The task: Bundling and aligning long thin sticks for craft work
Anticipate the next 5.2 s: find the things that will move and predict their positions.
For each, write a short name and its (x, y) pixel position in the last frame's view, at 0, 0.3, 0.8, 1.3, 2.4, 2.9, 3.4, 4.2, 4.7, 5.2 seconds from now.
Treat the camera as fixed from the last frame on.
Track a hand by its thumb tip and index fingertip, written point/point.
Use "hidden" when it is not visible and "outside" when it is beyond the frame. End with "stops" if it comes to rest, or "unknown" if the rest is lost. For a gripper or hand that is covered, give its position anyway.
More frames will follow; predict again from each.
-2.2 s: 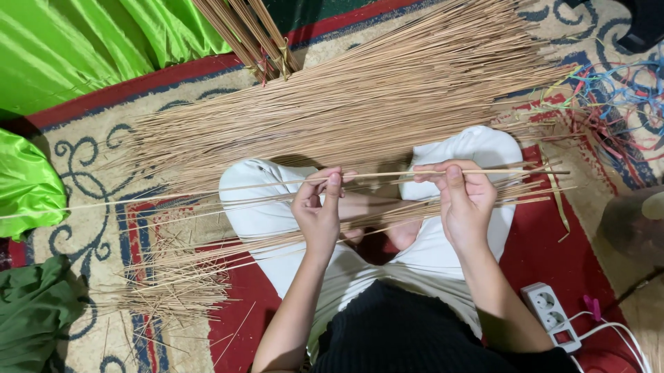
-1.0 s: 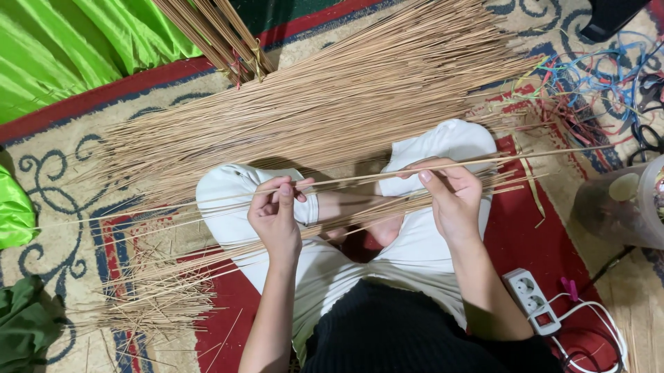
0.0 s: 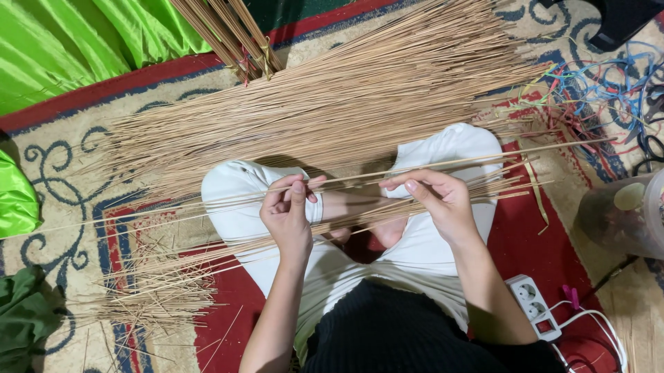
long thin tan stick: (313, 182) (357, 178) (388, 177) (387, 175) (393, 164) (397, 164) (393, 168) (364, 163) (367, 177) (303, 169)
left hand: (299, 181)/(300, 177) (315, 180)/(322, 175) (336, 176)/(342, 172) (313, 178)/(321, 173) (258, 179)/(278, 161) (306, 174)/(315, 171) (328, 180)/(332, 173) (256, 173)/(267, 162) (334, 179)/(344, 173) (262, 173)/(267, 158)
right hand: (404, 182)/(390, 181) (451, 164)/(437, 164) (422, 169)/(414, 171) (460, 160)/(456, 166) (461, 151)/(459, 147) (457, 156)/(448, 154) (443, 158)/(434, 157) (501, 148)/(484, 147) (449, 158)/(434, 165) (474, 151)/(454, 152)

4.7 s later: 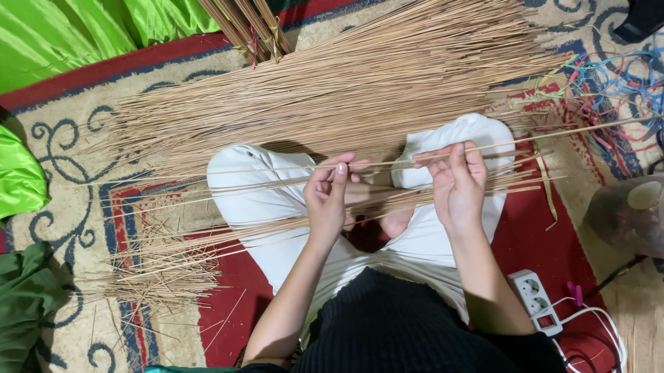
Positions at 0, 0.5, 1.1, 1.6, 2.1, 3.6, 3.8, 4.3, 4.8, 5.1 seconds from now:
long thin tan stick: (376, 164) (311, 154) (276, 167) (267, 167) (266, 169) (266, 171) (267, 164) (287, 162) (279, 169) (277, 183)
left hand: (342, 164)/(353, 159) (269, 156)/(275, 141) (339, 162)/(347, 156) (326, 160)/(335, 155) (327, 163)/(331, 154) (306, 161)/(318, 149) (271, 161)/(270, 147) (256, 158)/(191, 182) (288, 175)/(289, 168) (295, 187)/(297, 181)
right hand: (462, 146)/(445, 154) (488, 141)/(467, 141) (437, 152)/(418, 158) (440, 153)/(414, 155) (469, 153)/(439, 155) (489, 141)/(469, 134) (535, 144)/(527, 133) (487, 141)/(533, 146) (461, 160)/(463, 153) (464, 162)/(463, 158)

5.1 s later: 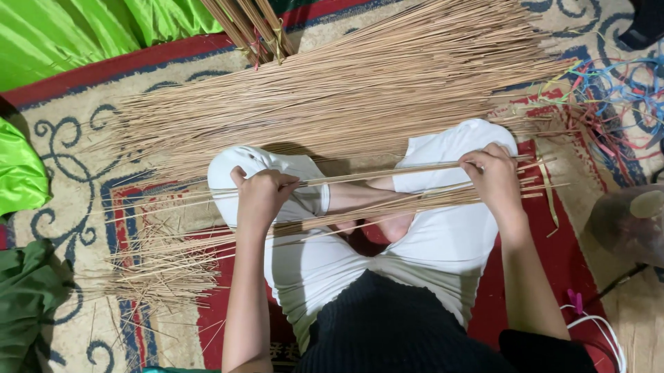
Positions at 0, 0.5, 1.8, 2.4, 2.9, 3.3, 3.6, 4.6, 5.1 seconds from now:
long thin tan stick: hidden hidden (367, 101) (360, 114) (369, 126) (347, 145) (323, 166) (248, 184) (252, 165)
left hand: (294, 188)/(296, 182) (293, 191)/(294, 181) (322, 133)/(319, 115) (310, 117)/(303, 118) (324, 135)/(312, 123) (254, 154)/(260, 154) (326, 163)/(338, 160) (320, 168)/(329, 163) (271, 159)/(276, 151)
right hand: (463, 166)/(463, 163) (460, 167)/(459, 160) (398, 108)/(397, 112) (414, 112)/(407, 112) (475, 107)/(485, 113) (509, 130)/(519, 132) (426, 156)/(421, 155) (440, 157)/(430, 153) (525, 143)/(514, 145)

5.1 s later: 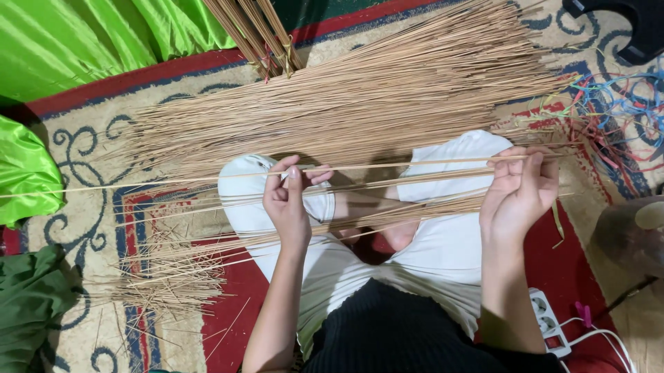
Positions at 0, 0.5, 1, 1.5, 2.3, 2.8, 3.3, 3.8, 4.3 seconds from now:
long thin tan stick: (275, 173) (344, 175) (350, 173) (399, 165) (381, 176) (398, 174) (389, 170) (384, 176) (382, 165)
left hand: (293, 168)/(298, 161) (345, 174)/(349, 164) (318, 173)/(325, 162) (307, 169)/(318, 166) (342, 178)/(346, 170) (343, 176)/(348, 169) (310, 176)/(320, 173) (350, 180)/(349, 171) (281, 174)/(216, 191)
right hand: (538, 155)/(527, 156) (451, 168)/(458, 165) (450, 169)/(467, 156) (491, 157)/(504, 148) (453, 168)/(461, 167) (447, 168)/(455, 166) (471, 161)/(478, 160) (440, 169)/(446, 159) (499, 155)/(544, 157)

